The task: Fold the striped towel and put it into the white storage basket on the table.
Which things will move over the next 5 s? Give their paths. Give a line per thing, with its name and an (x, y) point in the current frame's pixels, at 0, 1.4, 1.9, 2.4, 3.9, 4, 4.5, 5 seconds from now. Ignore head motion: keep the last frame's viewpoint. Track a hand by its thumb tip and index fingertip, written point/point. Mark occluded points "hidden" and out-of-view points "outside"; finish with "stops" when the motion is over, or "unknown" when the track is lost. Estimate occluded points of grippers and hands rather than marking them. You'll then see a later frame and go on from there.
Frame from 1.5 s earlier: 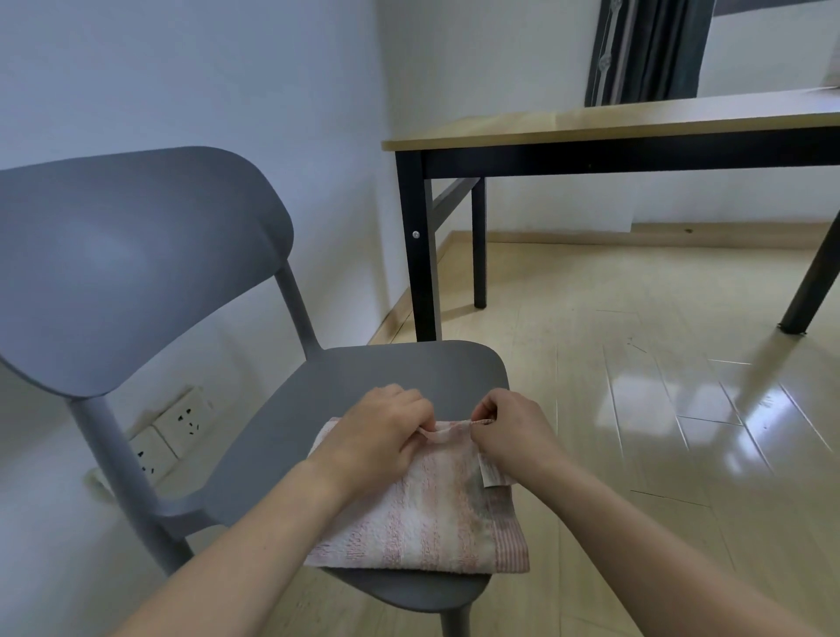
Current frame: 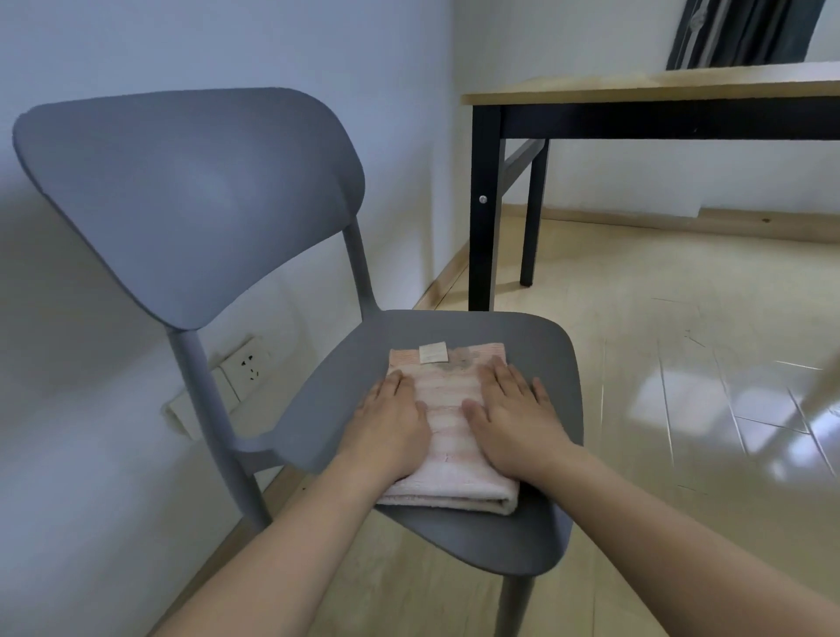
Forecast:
pink and white striped towel: (446, 428) (430, 435) (445, 432) (445, 439) (507, 488) (495, 479) (495, 444) (489, 440)
left hand: (414, 397)/(406, 368) (345, 434)/(364, 430) (385, 413)/(383, 419) (374, 419)/(377, 426) (415, 498)/(415, 528) (416, 456)/(428, 476) (441, 387)/(428, 411) (419, 416)/(420, 406)
right hand: (470, 396)/(486, 358) (453, 478)/(443, 465) (508, 471)/(523, 420) (536, 470)/(510, 423) (583, 471)/(594, 508) (577, 438)/(572, 469) (571, 433)/(571, 418) (554, 415)/(553, 404)

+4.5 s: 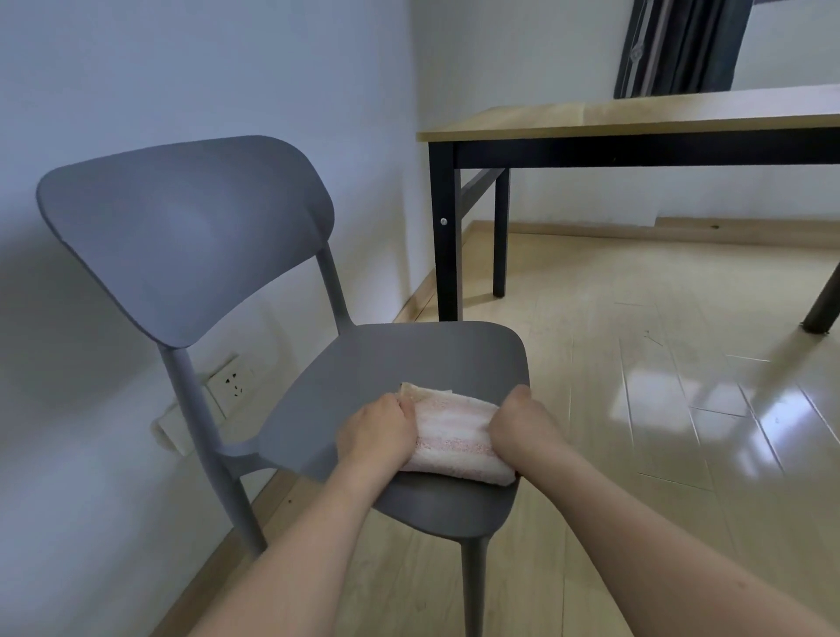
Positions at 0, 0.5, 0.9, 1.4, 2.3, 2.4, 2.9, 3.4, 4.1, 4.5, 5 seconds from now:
pink and white striped towel: (453, 435) (447, 431) (452, 430) (457, 434) (448, 506) (455, 510) (471, 426) (471, 305) outside outside outside
left hand: (403, 387)/(395, 410) (385, 414)/(386, 406) (390, 399)/(392, 372) (438, 410)/(423, 381) (385, 457)/(395, 459) (385, 464)/(399, 468) (361, 344)/(382, 359) (412, 254)/(421, 263) outside outside outside
right hand: (516, 420)/(517, 408) (501, 405)/(501, 397) (502, 377)/(509, 372) (490, 413)/(498, 385) (498, 475)/(466, 454) (502, 463)/(476, 443) (556, 291)/(540, 326) (516, 244)/(519, 268) outside outside outside

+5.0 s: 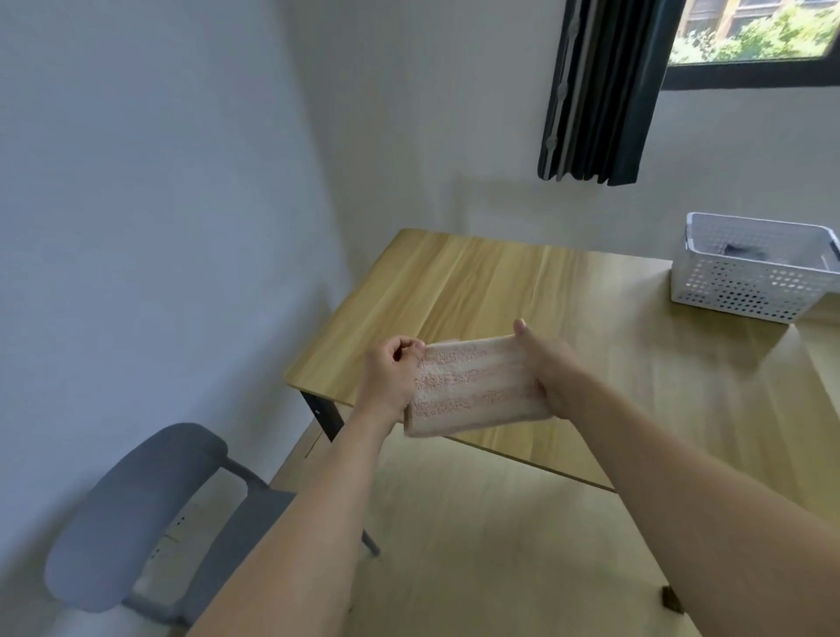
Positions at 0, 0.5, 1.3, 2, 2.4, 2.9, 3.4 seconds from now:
pink and white striped towel: (475, 385) (654, 344) outside (829, 202) (750, 201) (716, 246) (707, 254)
left hand: (421, 340)/(427, 352) (594, 327)/(602, 326) (812, 296)/(810, 291) (807, 212)/(824, 211) (743, 219)/(747, 215) (711, 252)/(696, 253) (725, 266)/(699, 266)
right hand: (512, 322)/(512, 351) (692, 320)/(684, 331) outside (839, 172)/(829, 188) (758, 182)/(753, 187) (723, 237)/(700, 228) (721, 244)/(709, 249)

